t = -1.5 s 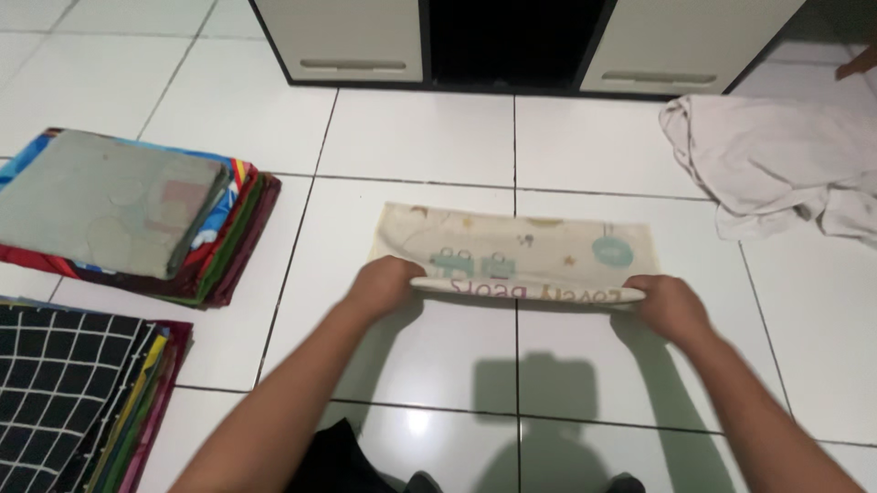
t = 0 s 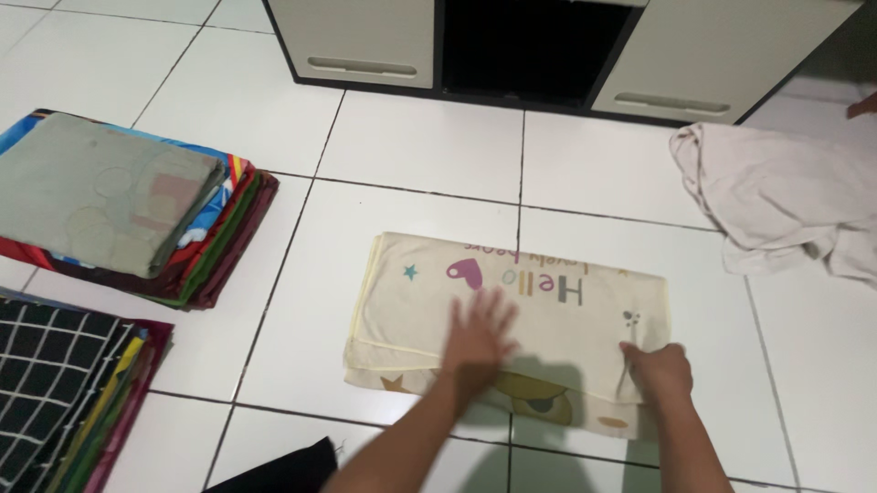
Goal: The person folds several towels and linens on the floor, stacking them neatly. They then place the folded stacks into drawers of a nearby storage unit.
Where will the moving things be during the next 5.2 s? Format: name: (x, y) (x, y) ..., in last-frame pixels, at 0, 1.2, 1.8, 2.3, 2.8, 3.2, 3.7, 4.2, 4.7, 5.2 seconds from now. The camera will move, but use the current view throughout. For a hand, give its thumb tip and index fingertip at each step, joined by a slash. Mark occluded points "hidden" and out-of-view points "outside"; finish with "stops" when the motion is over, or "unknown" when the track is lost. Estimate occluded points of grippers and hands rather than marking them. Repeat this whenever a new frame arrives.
cream towel with star and paw prints: (507, 329) (448, 316) (427, 309) (427, 309) (443, 335) (424, 318) (304, 224) (131, 151) (85, 153) (117, 177)
left hand: (516, 342)/(514, 303) (398, 283)/(402, 274) (417, 301)/(406, 270) (405, 270)/(394, 245) (392, 322)/(371, 321) (373, 311)/(377, 292) (214, 234)/(213, 206) outside outside outside
right hand: (624, 343)/(654, 355) (382, 341)/(397, 288) (441, 296)/(453, 266) (440, 272)/(455, 245) (475, 338)/(502, 308) (467, 299)/(479, 277) (341, 187)/(348, 157) (112, 88)/(88, 46) (93, 105)/(96, 53) (50, 109)/(44, 62)

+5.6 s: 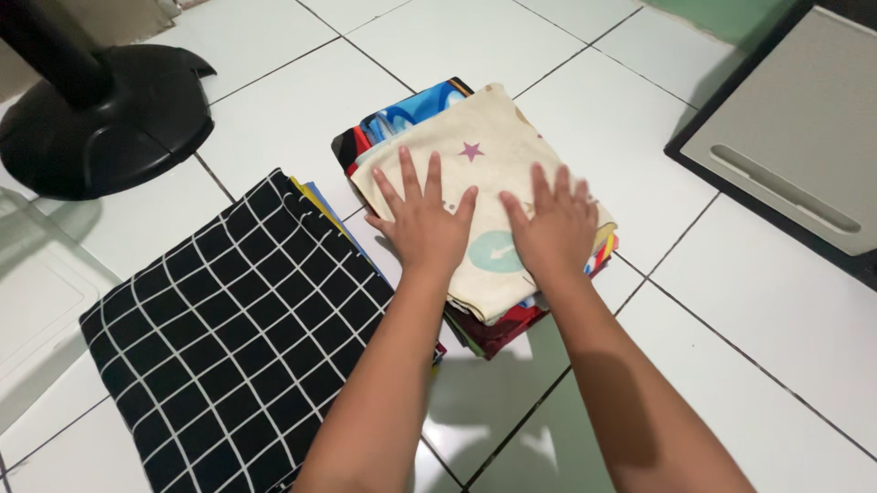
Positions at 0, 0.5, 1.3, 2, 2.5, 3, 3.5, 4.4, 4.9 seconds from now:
left hand: (476, 192)/(434, 155) (483, 252)/(459, 218) outside outside outside outside outside outside outside
right hand: (503, 199)/(537, 166) (545, 252)/(576, 223) outside outside outside outside unknown

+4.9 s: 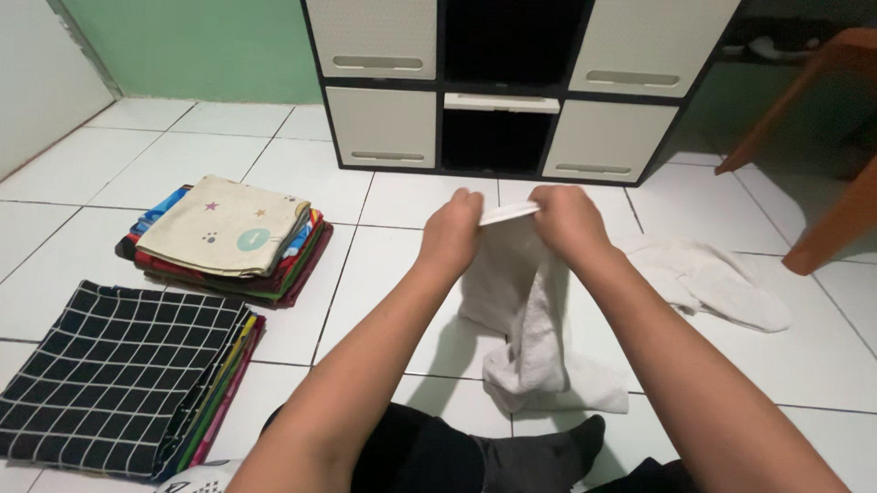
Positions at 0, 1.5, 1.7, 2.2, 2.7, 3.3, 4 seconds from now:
plain white towel: (528, 308) (570, 265) (550, 277) (520, 309) (526, 308) (554, 280) (593, 253)
left hand: (475, 225)/(475, 211) (446, 224)/(449, 219) (448, 214)/(446, 210) (505, 249)/(510, 233) (530, 230)/(522, 217) (536, 233)/(523, 226) (508, 298)/(499, 288)
right hand: (541, 209)/(532, 204) (778, 147)/(770, 128) (735, 184)/(718, 170) (529, 252)/(543, 239) (532, 236)/(526, 212) (554, 172)/(569, 163) (652, 101)/(657, 93)

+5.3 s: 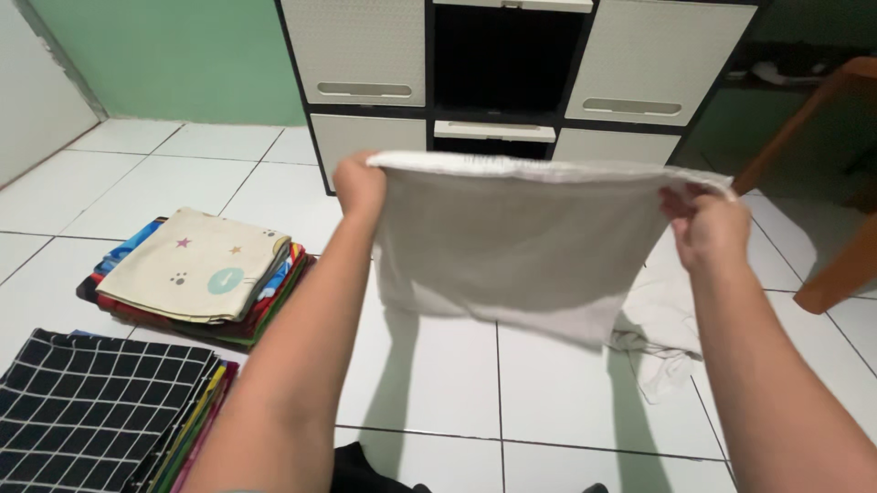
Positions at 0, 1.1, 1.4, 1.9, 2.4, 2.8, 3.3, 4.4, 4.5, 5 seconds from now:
plain white towel: (518, 244) (496, 353) (490, 338) (496, 334) (490, 349) (495, 335) (480, 337) (470, 341) (470, 346) (460, 348)
left hand: (374, 159)/(382, 146) (389, 315)/(381, 310) (387, 292)/(378, 295) (443, 325)/(432, 299) (511, 352)/(500, 324) (528, 336)/(536, 336) (445, 322)/(439, 311) (438, 333)/(425, 313) (435, 336)/(412, 318) (424, 339)/(408, 334)
right hand: (692, 195)/(690, 170) (600, 330)/(614, 339) (594, 317)/(606, 317) (519, 333)/(525, 313) (582, 355)/(599, 367) (554, 305)/(556, 281) (467, 333)/(466, 328) (485, 354)/(497, 328) (495, 350)/(511, 324) (498, 350)/(514, 328)

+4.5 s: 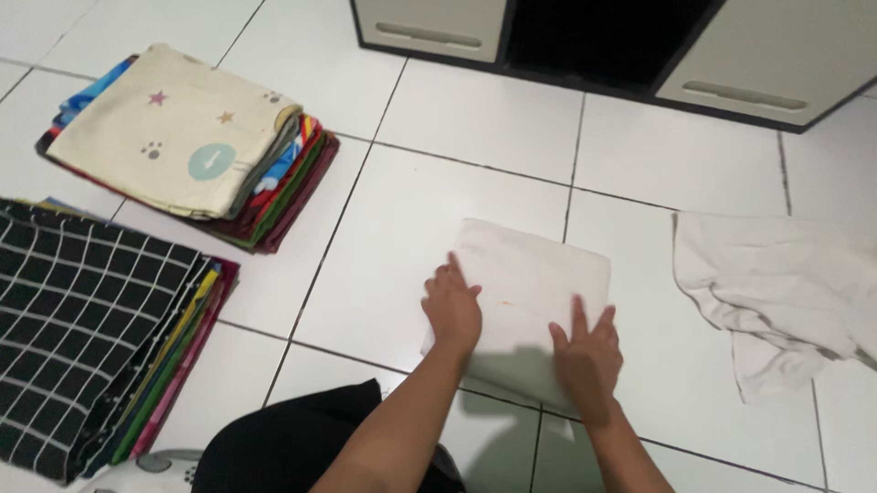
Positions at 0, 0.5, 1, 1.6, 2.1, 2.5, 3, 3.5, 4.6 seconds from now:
plain white towel: (521, 312) (507, 309) (352, 185) (143, 85) (158, 107) (178, 139) stops
white towel with healthcare logo: (778, 293) (778, 293) (778, 293) (778, 293) (778, 293) (778, 293) (778, 293) (778, 293) (684, 316)
left hand: (477, 288)/(451, 259) (463, 292)/(443, 278) (269, 184)/(231, 159) (63, 108)/(4, 111) (106, 132)/outside (145, 106)/(115, 80) (174, 151)/(151, 125) (436, 210)/(439, 183) (590, 269)/(587, 263)
right hand: (553, 324)/(582, 296) (556, 322)/(582, 296) (403, 166)/(422, 122) (170, 20)/outside (204, 50)/(204, 26) (142, 94)/(167, 54) (217, 152)/(237, 119) (479, 211)/(495, 193) (693, 319)/(695, 323)

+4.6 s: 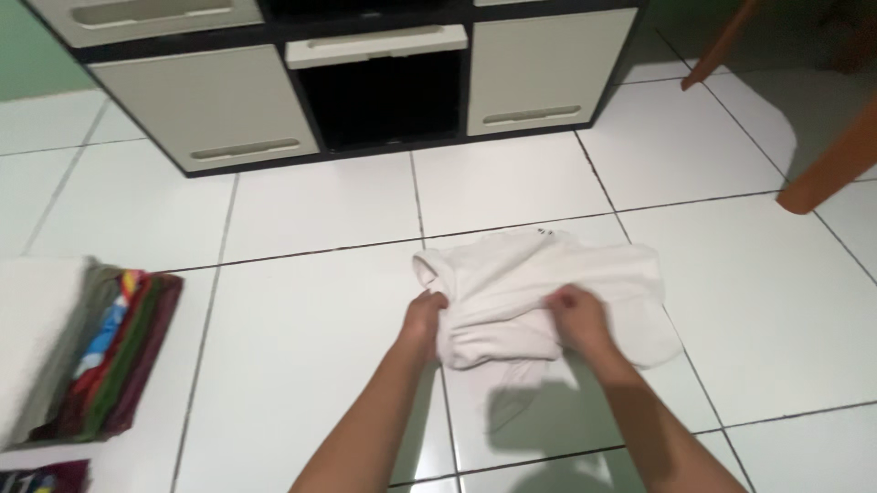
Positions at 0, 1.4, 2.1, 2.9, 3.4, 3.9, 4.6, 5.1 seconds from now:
white towel with healthcare logo: (537, 301) (386, 411) (416, 481) (434, 413) (450, 422) (455, 389) (455, 386) (455, 336)
left hand: (446, 294)/(449, 288) (328, 229)/(319, 208) (412, 421)/(413, 413) (419, 353)/(412, 358) (472, 377)/(477, 353) (357, 290)/(351, 261) (388, 351)/(383, 317) (384, 285)/(382, 281)
right hand: (546, 300)/(552, 302) (576, 207)/(564, 189) (537, 371)/(545, 364) (532, 310)/(547, 307) (525, 327)/(539, 330) (558, 324)/(571, 326) (611, 350)/(604, 339) (580, 261)/(579, 255)

